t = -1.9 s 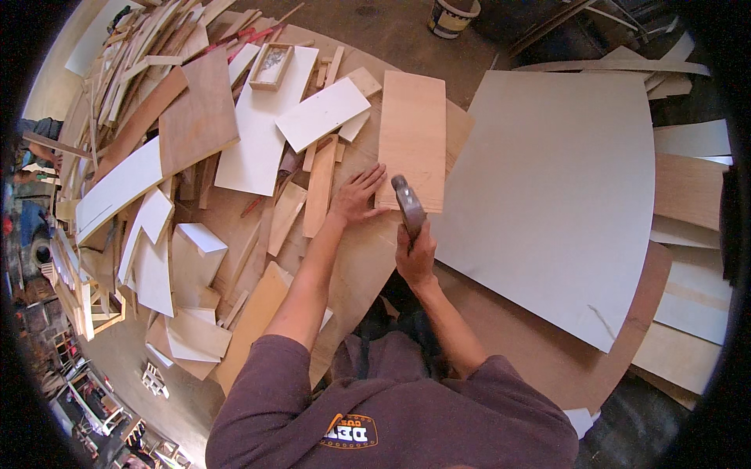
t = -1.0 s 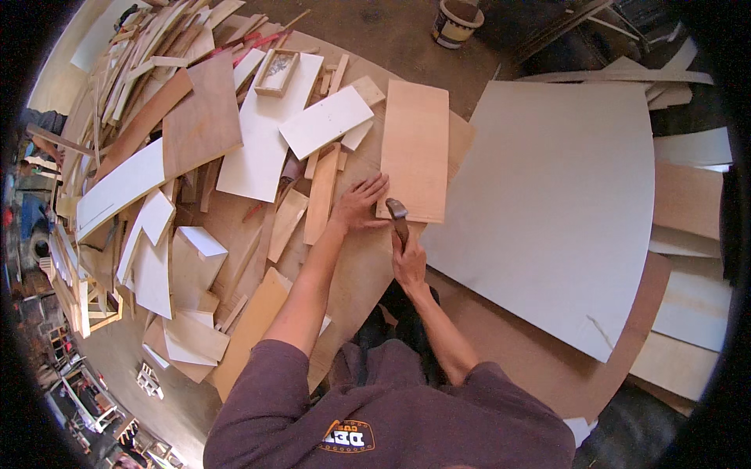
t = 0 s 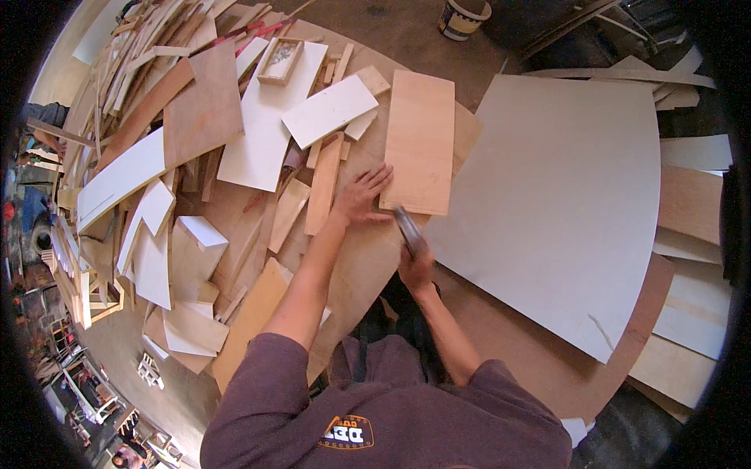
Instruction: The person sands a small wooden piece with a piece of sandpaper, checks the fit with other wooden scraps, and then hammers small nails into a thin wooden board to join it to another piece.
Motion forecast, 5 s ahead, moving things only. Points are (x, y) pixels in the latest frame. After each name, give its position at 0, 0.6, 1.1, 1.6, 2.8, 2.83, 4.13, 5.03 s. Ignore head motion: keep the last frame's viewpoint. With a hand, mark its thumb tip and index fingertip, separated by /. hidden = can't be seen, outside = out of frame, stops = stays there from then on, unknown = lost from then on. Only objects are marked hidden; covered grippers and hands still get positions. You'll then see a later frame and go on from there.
hammer with wooden handle: (410, 233) (398, 222) (414, 237) (426, 217) (439, 198) (437, 192) (321, 195) (321, 195)
left hand: (389, 217)/(391, 171) (389, 218)/(391, 172) (389, 218)/(391, 171) (387, 213)/(384, 170) (387, 213)/(380, 171) (387, 213)/(379, 170) (372, 180)/(357, 185) (383, 123)/(360, 129)
right hand: (404, 245)/(412, 238) (397, 233)/(404, 232) (402, 243)/(411, 229) (418, 225)/(425, 226) (426, 205)/(436, 189) (424, 200)/(433, 183) (394, 111)/(381, 105) (375, 99)/(345, 75)

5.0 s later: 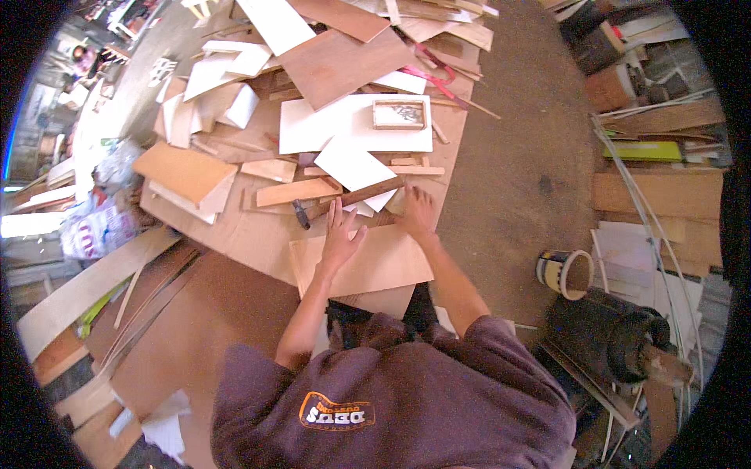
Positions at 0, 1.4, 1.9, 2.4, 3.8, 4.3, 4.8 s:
rectangular plywood board with one white face: (364, 260) (355, 291) (355, 291) (355, 291) (355, 262) (352, 264) (331, 293)
small square wood piece, white on one side: (406, 202) (373, 290) (346, 285) (332, 287) (410, 196) (417, 196) (417, 196)
left hand: (368, 229)/(358, 210) (404, 312)/(311, 280) (365, 320)/(305, 284) (353, 312)/(288, 272) (385, 274)/(367, 275) (378, 275)/(363, 279) (331, 302)/(312, 314)
right hand: (399, 214)/(411, 179) (393, 272)/(389, 243) (379, 246)/(366, 223) (350, 265)/(342, 231) (412, 212)/(410, 193) (390, 245)/(380, 221) (372, 294)/(352, 282)

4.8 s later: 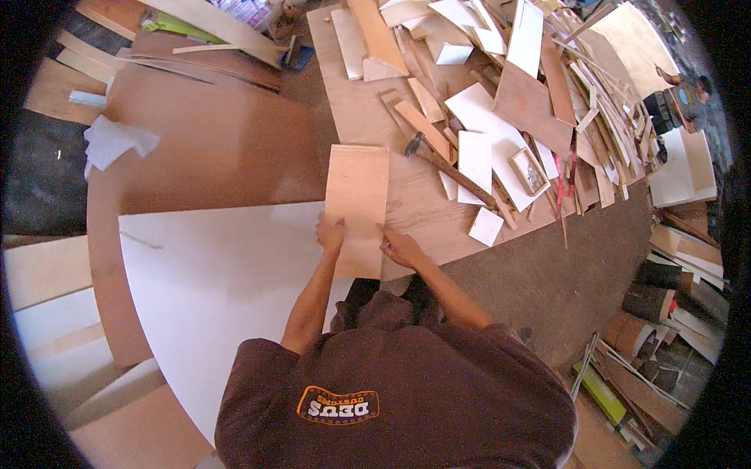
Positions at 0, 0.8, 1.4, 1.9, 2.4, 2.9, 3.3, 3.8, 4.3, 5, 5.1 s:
rectangular plywood board with one white face: (357, 211) (340, 202) (342, 196) (338, 184) (340, 196) (335, 157) (367, 115) (437, 183) (439, 208) (443, 203) (438, 201)
small square wood piece, white on one side: (486, 226) (482, 220) (395, 168) (401, 173) (414, 182) (417, 176) stops
left hand: (342, 219)/(318, 210) (391, 216)/(384, 184) (347, 157)/(324, 154) (356, 138)/(339, 150) (333, 146)/(334, 163) (319, 123)/(317, 140) (371, 147)/(344, 125) (420, 212)/(409, 209) (443, 258)/(461, 220) (471, 213)/(468, 169) (466, 195)/(460, 164)
right hand: (382, 246)/(381, 223) (459, 226)/(493, 223) (386, 192)/(410, 162) (390, 192)/(419, 168) (402, 200)/(426, 175) (387, 156)/(387, 155) (442, 139)/(442, 124) (489, 187)/(487, 171) (490, 206)/(493, 189) stops

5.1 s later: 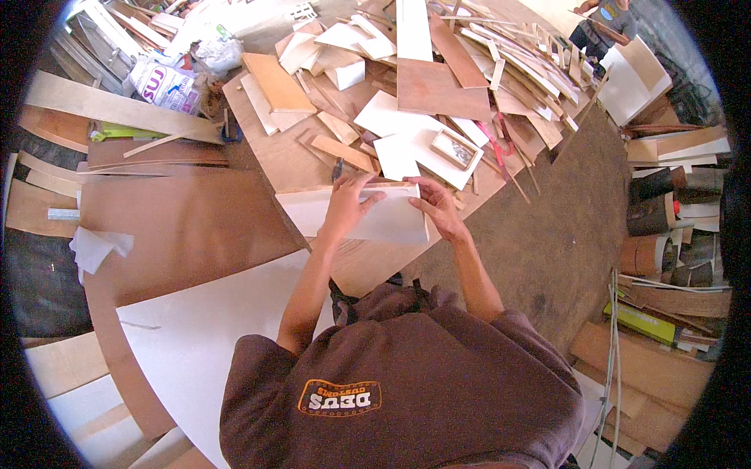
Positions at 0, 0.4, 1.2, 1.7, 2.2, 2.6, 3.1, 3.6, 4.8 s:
hammer with wooden handle: (341, 170) (341, 170) (341, 170) (354, 157) (424, 124) (459, 235) (442, 234) (443, 241) (447, 243)
rectangular plywood board with one white face: (358, 212) (352, 219) (353, 226) stops
left hand: (386, 198)/(371, 173) (393, 214)/(385, 203) (360, 233)/(353, 222) (359, 232)/(364, 220) (379, 236)/(384, 219) (408, 231)/(420, 211) stops
right hand: (412, 202)/(410, 182) (419, 211)/(416, 196) (371, 196)/(367, 184) (369, 190)/(375, 175) (437, 186)/(451, 179) (440, 259)/(449, 256) (435, 249)/(443, 252) (431, 256)/(438, 258) (437, 253)/(445, 254)

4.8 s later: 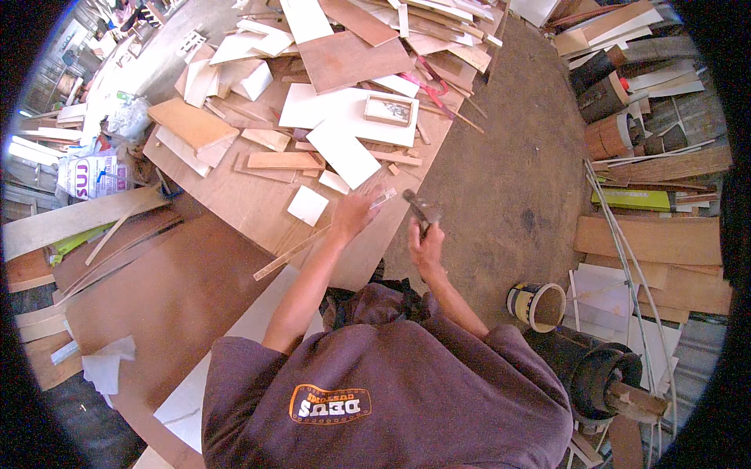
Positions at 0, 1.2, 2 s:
hammer with wooden handle: (422, 215) (425, 196) (409, 205)
left hand: (377, 210)/(380, 184) (379, 213)/(370, 208) (379, 202)/(360, 204)
right hand: (413, 219)/(421, 216) (423, 182)/(423, 192) (409, 216)/(417, 213)

